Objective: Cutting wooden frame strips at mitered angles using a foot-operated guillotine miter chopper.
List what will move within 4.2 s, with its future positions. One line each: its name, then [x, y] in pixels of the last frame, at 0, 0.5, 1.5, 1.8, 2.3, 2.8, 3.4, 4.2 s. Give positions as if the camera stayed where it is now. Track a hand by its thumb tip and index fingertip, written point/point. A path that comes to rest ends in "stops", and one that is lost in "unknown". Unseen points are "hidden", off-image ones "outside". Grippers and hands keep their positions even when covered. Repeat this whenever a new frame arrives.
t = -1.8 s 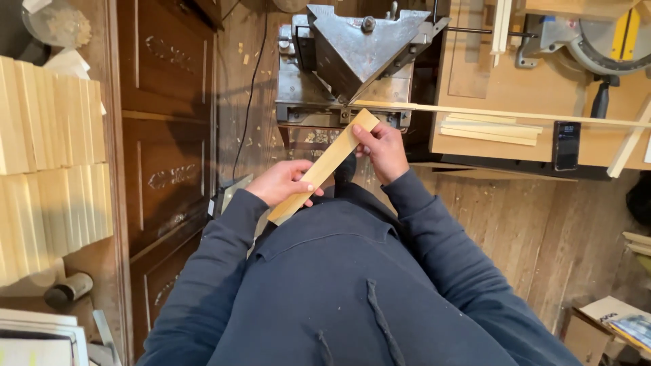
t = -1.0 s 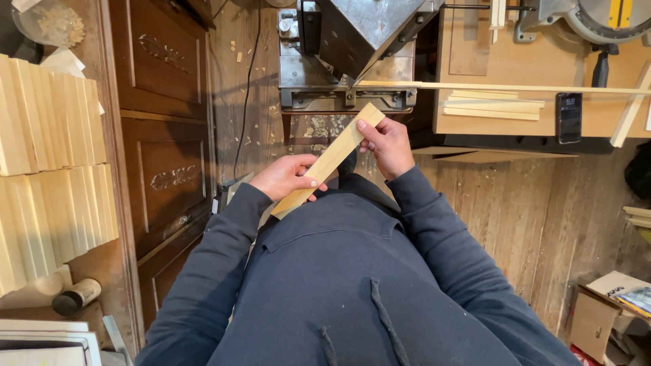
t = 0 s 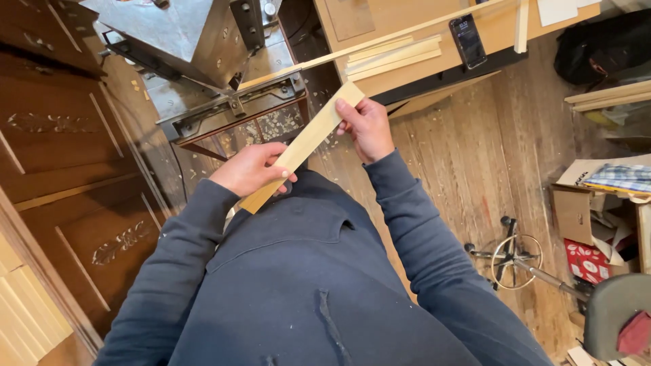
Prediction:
short pale wooden frame strip: [302, 148] [327, 126] [320, 163] [340, 174] [377, 173] [423, 122] [436, 76] [464, 102]
short pale wooden frame strip: hidden hidden hidden hidden [383, 181] [428, 129] [435, 81] [467, 49]
left hand: [288, 170]/[297, 162] [299, 152]/[310, 148] [305, 194]/[310, 185] [325, 209]/[321, 202] [344, 216]/[348, 200] [392, 163]/[389, 147] [440, 160]/[414, 142] [466, 131]/[453, 124]
right hand: [341, 102]/[336, 105] [372, 82]/[367, 85] [402, 82]/[392, 87] [352, 171]/[347, 176] [391, 169]/[373, 163] [427, 110]/[410, 117] [446, 64]/[439, 74] [527, 34]/[540, 22]

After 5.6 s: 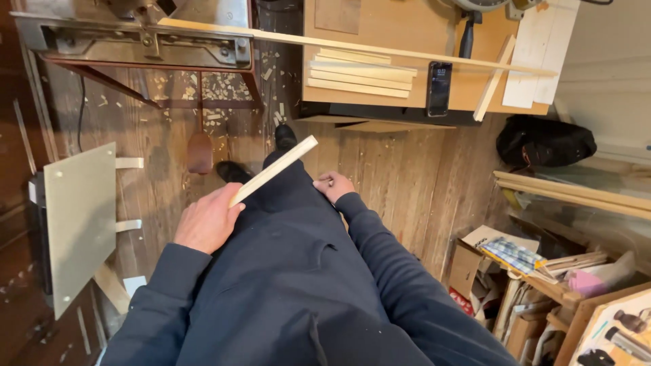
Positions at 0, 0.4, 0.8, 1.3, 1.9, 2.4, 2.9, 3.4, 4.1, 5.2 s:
short pale wooden frame strip: [264, 177] [267, 169] [275, 129] [281, 111] [275, 122] [274, 134] [268, 134] [246, 105] [243, 51] [235, 38]
long thin wooden molding strip: [361, 47] [361, 47] [361, 47] [361, 47] [361, 47] [361, 47] [361, 47] [361, 47] [382, 56] [394, 61]
small wooden pencil: [328, 183] [311, 162] hidden hidden hidden hidden hidden hidden hidden hidden
left hand: [242, 205]/[239, 188] [240, 192]/[243, 175] [249, 153]/[250, 132] [257, 136]/[254, 116] [260, 145]/[252, 128] [257, 156]/[249, 145] [245, 149]/[245, 144] [216, 116]/[227, 90] [215, 64]/[214, 31] [221, 44]/[208, 39]
right hand: [315, 184]/[325, 179] [295, 174]/[287, 150] [294, 118]/[288, 117] [298, 101]/[292, 101] [293, 108]/[286, 109] [291, 122]/[285, 123] [285, 131]/[276, 114] [292, 28]/[285, 18] [259, 41]/[262, 42] [269, 51]/[278, 54]

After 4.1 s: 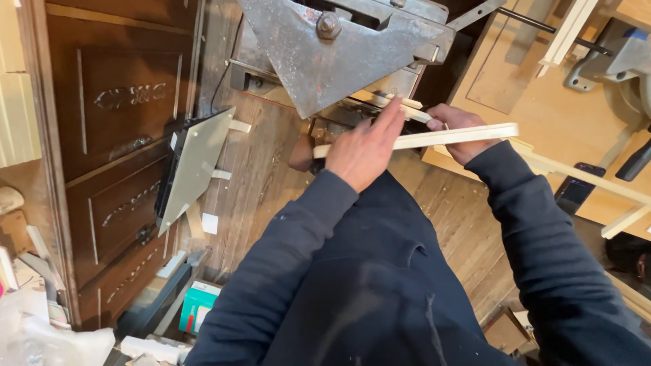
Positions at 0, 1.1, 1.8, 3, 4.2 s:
short pale wooden frame strip: [415, 140] [411, 122] [398, 122] [385, 122] [385, 125]
left hand: [381, 141]/[396, 111] [395, 122]/[385, 113] [404, 135]/[381, 114] [393, 135]/[375, 104] [394, 133]/[371, 114]
right hand: [430, 123]/[431, 120] [433, 129]/[439, 130] [433, 128]/[430, 124] [414, 121]/[417, 127] [411, 117]/[416, 130]

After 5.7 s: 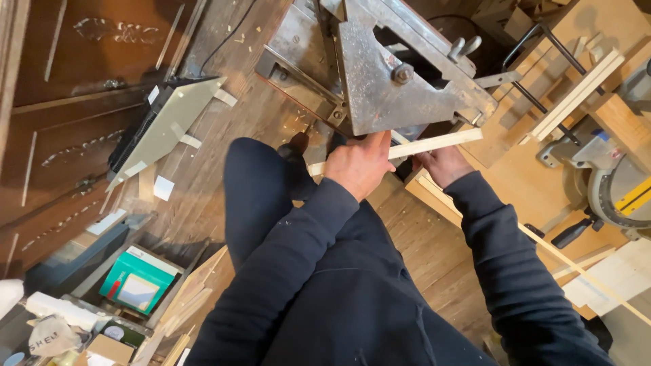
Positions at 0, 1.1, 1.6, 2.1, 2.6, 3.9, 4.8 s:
short pale wooden frame strip: [395, 151] [397, 155] [397, 154] [398, 151] [403, 148] [416, 147] [415, 148]
long thin wooden molding strip: [534, 239] [541, 240] [541, 243] [541, 243] [547, 245] [545, 239] [557, 251]
left hand: [393, 167]/[381, 131] [394, 169]/[382, 133] [393, 172]/[380, 134] [394, 169]/[382, 131] [400, 165]/[391, 126] [412, 169]/[399, 127] [412, 172]/[403, 129]
right hand: [419, 153]/[416, 158] [419, 156]/[418, 159] [419, 156]/[416, 162] [420, 155]/[417, 160] [422, 151]/[420, 159] [515, 265]/[512, 266] [519, 256]/[543, 274]

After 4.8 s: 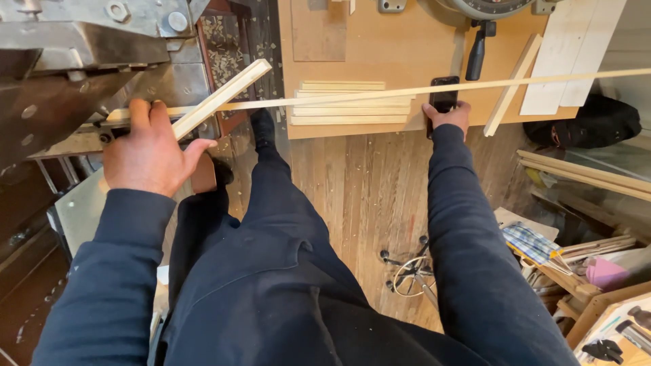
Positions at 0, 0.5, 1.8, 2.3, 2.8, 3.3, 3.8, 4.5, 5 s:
short pale wooden frame strip: [188, 122] [185, 119] [37, 232] outside outside outside outside outside outside
long thin wooden molding strip: [397, 93] [384, 93] [367, 137] [266, 158] [204, 117] [204, 110] [191, 116] [203, 112] [151, 108]
small wooden pencil: hidden [323, 155] hidden [236, 166] hidden hidden hidden hidden hidden
left hand: [211, 143]/[155, 118] [210, 142]/[154, 116] [82, 284]/[54, 282] [20, 229]/[5, 216] outside outside outside outside outside
right hand: [426, 106]/[460, 102] [317, 148]/[315, 150] [344, 133]/[334, 144] [225, 150]/[213, 155] [248, 93]/[245, 95] [225, 99]/[249, 87] [96, 128]/[109, 107] [120, 126]/[149, 124] [116, 124]/[119, 107]

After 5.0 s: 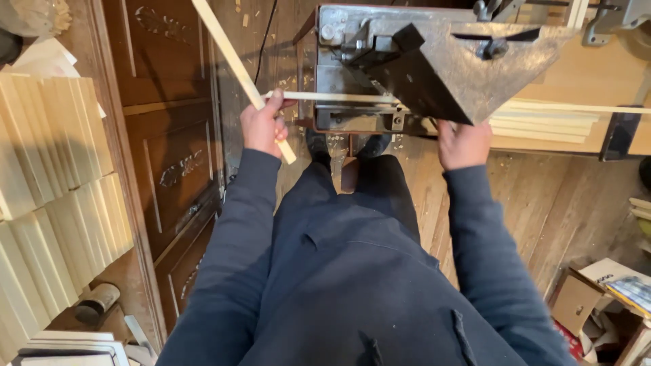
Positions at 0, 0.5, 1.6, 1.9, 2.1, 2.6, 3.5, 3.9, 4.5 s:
short pale wooden frame strip: [242, 76] [189, 104] [172, 113] [184, 117] [191, 120] [196, 125] stops
long thin wooden molding strip: [509, 105] [480, 123] [468, 145] [464, 149] stops
left hand: [276, 92]/[282, 96] [254, 135]/[263, 129] [230, 143]/[239, 137] [240, 141]/[247, 141] [244, 141]/[249, 140] [245, 143]/[253, 143] [248, 151]/[253, 138] [248, 147]/[251, 148] [246, 147]/[250, 147]
right hand: [436, 117]/[442, 104] [505, 124]/[479, 138] [513, 145]/[501, 134] [508, 144]/[492, 145] [506, 143]/[490, 145] [503, 143]/[488, 148] [502, 150]/[495, 140] [507, 144]/[486, 151] [505, 143]/[484, 150]

